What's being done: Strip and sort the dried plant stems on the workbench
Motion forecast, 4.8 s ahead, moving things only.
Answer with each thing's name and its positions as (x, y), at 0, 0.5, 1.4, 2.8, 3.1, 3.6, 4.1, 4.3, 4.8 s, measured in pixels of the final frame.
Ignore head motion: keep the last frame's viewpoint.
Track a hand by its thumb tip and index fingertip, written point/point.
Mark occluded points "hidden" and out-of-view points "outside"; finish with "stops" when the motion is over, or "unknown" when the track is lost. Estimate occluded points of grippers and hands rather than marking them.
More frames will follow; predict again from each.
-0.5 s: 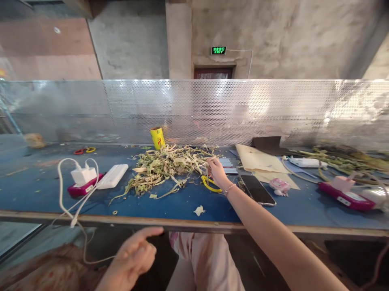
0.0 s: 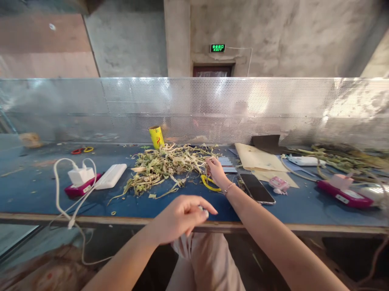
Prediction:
thin pale dried plant stem: (205, 164) (203, 163) (197, 162) (198, 162) (197, 162) (199, 161) (203, 161) (206, 163) (202, 159)
left hand: (209, 204)/(216, 209) (203, 157)/(200, 163) (192, 156)/(195, 160) (192, 153)/(194, 159) (191, 154)/(193, 158) (194, 153)/(195, 158) (199, 155)/(201, 157) (202, 159)/(202, 164) (202, 159)/(200, 163)
right hand: (206, 158)/(208, 162) (206, 158)/(206, 161) (200, 161)/(201, 163) (201, 158)/(201, 161) (199, 160)/(199, 162) (205, 156)/(205, 159) (206, 156)/(208, 161) (208, 154)/(208, 159) (206, 160)/(203, 156)

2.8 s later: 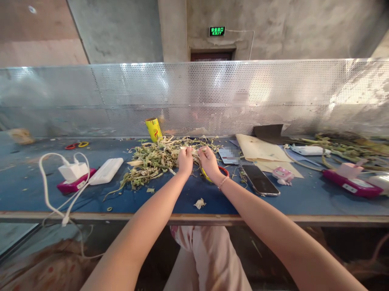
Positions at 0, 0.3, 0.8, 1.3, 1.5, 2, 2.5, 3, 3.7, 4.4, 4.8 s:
thin pale dried plant stem: (196, 154) (195, 155) (198, 154) (202, 153) (205, 155) (200, 152) stops
left hand: (190, 146)/(192, 152) (188, 146)/(191, 151) (191, 145)/(193, 151) (197, 148)/(199, 150) (201, 151)/(200, 157) (201, 151)/(198, 156) (199, 152)/(197, 153) (198, 151)/(196, 152) (202, 153)/(202, 154) (202, 158)/(201, 158) (202, 157)/(201, 158)
right hand: (199, 150)/(199, 154) (198, 152)/(197, 155) (203, 148)/(204, 152) (205, 148)/(207, 153) (207, 146)/(207, 152) (205, 152)/(202, 149) (203, 154)/(201, 154) (203, 157)/(196, 153) (202, 152)/(203, 154) stops

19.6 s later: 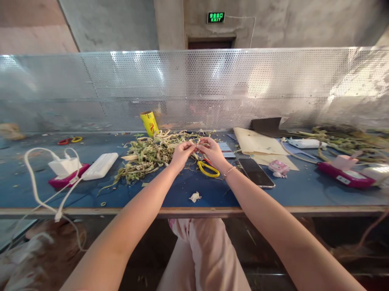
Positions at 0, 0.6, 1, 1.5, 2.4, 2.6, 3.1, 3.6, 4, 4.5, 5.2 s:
left hand: (197, 146)/(195, 147) (194, 147)/(191, 141) (196, 145)/(196, 145) (195, 144)/(193, 147) (198, 148)/(194, 153) (197, 147)/(193, 154) (198, 149)/(195, 153) (199, 147)/(197, 150) (199, 148)/(195, 153) (201, 149)/(197, 152) (199, 146)/(198, 148)
right hand: (197, 146)/(199, 142) (201, 142)/(202, 142) (199, 142)/(200, 142) (197, 147)/(196, 146) (197, 147)/(197, 148) (197, 147)/(196, 148) (198, 146)/(199, 148) (199, 143)/(201, 147) (198, 146)/(200, 148) stops

